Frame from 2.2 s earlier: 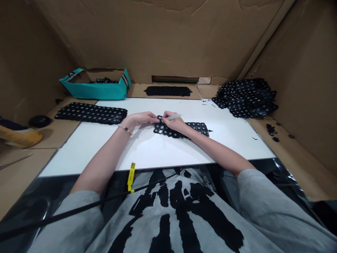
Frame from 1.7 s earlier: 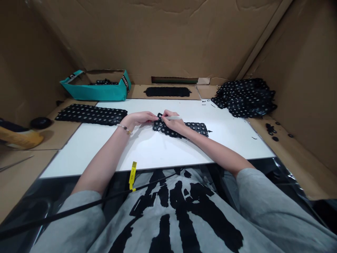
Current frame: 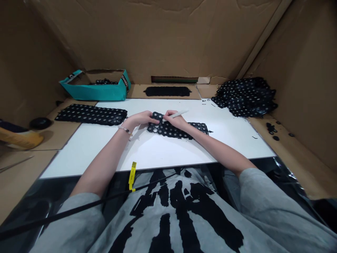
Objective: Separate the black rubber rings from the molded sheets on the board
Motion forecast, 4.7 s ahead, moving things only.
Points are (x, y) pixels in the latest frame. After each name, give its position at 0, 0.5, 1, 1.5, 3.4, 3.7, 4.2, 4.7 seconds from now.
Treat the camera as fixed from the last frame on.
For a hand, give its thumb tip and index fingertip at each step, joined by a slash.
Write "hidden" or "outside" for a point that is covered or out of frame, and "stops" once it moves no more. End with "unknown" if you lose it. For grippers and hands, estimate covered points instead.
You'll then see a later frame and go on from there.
black molded rubber ring sheet: (178, 130) (177, 130) (177, 130) (177, 129) (174, 129) (173, 130) (173, 129) (170, 128)
left hand: (160, 125)/(155, 124) (160, 126)/(151, 122) (159, 125)/(152, 123) (160, 124)/(150, 119) (163, 122)/(162, 113) (165, 128)/(163, 124) (164, 125)/(159, 125) (162, 125)/(157, 124)

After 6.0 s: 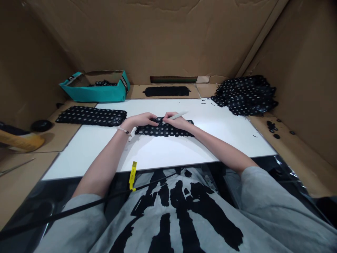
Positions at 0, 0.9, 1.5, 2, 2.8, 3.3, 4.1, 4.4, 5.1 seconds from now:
black molded rubber ring sheet: (164, 127) (161, 127) (159, 126) (159, 126) (158, 126) (156, 128) (155, 127) stops

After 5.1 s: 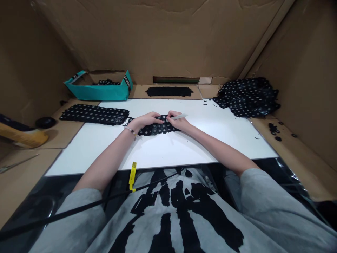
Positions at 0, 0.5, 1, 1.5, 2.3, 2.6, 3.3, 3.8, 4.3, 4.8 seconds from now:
white pen-shaped craft knife: (177, 117) (185, 110) (183, 112) (183, 112) (177, 116) (184, 111) (182, 113) (181, 114) (177, 117) (183, 112)
left hand: (166, 123)/(162, 124) (164, 118)/(164, 115) (166, 119)/(161, 119) (166, 119)/(162, 120) (164, 120)/(160, 121) (164, 120)/(160, 119) (167, 121)/(163, 121) (166, 121)/(162, 122) (166, 121)/(162, 122) (166, 121)/(164, 117)
right hand: (167, 118)/(170, 120) (170, 110)/(175, 114) (169, 112)/(172, 116) (169, 112)/(172, 116) (165, 114)/(168, 117) (170, 111)/(173, 115) (168, 114)/(171, 117) (168, 115)/(172, 118) (166, 116)/(169, 118) (169, 112)/(172, 115)

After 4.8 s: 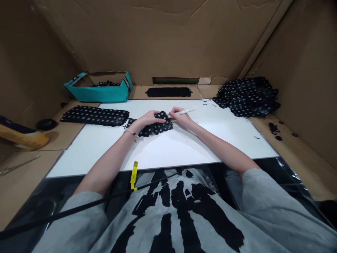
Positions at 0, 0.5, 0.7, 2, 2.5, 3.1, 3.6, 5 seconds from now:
black molded rubber ring sheet: (151, 126) (150, 127) (150, 127) (154, 120) (150, 120) stops
white pen-shaped craft knife: (183, 112) (182, 113) (178, 117) (194, 103) (191, 106) stops
left hand: (166, 121)/(164, 118) (167, 121)/(164, 121) (167, 122)/(162, 123) (174, 119)/(173, 119) (170, 111)/(169, 114) (168, 110)/(165, 114) (168, 111)/(165, 116) (169, 113)/(166, 120)
right hand: (168, 113)/(172, 115) (168, 114)/(171, 117) (168, 116)/(171, 119) (179, 95)/(185, 102) (173, 103)/(179, 107) (171, 106)/(176, 109) (171, 107)/(176, 110) (172, 108)/(177, 110)

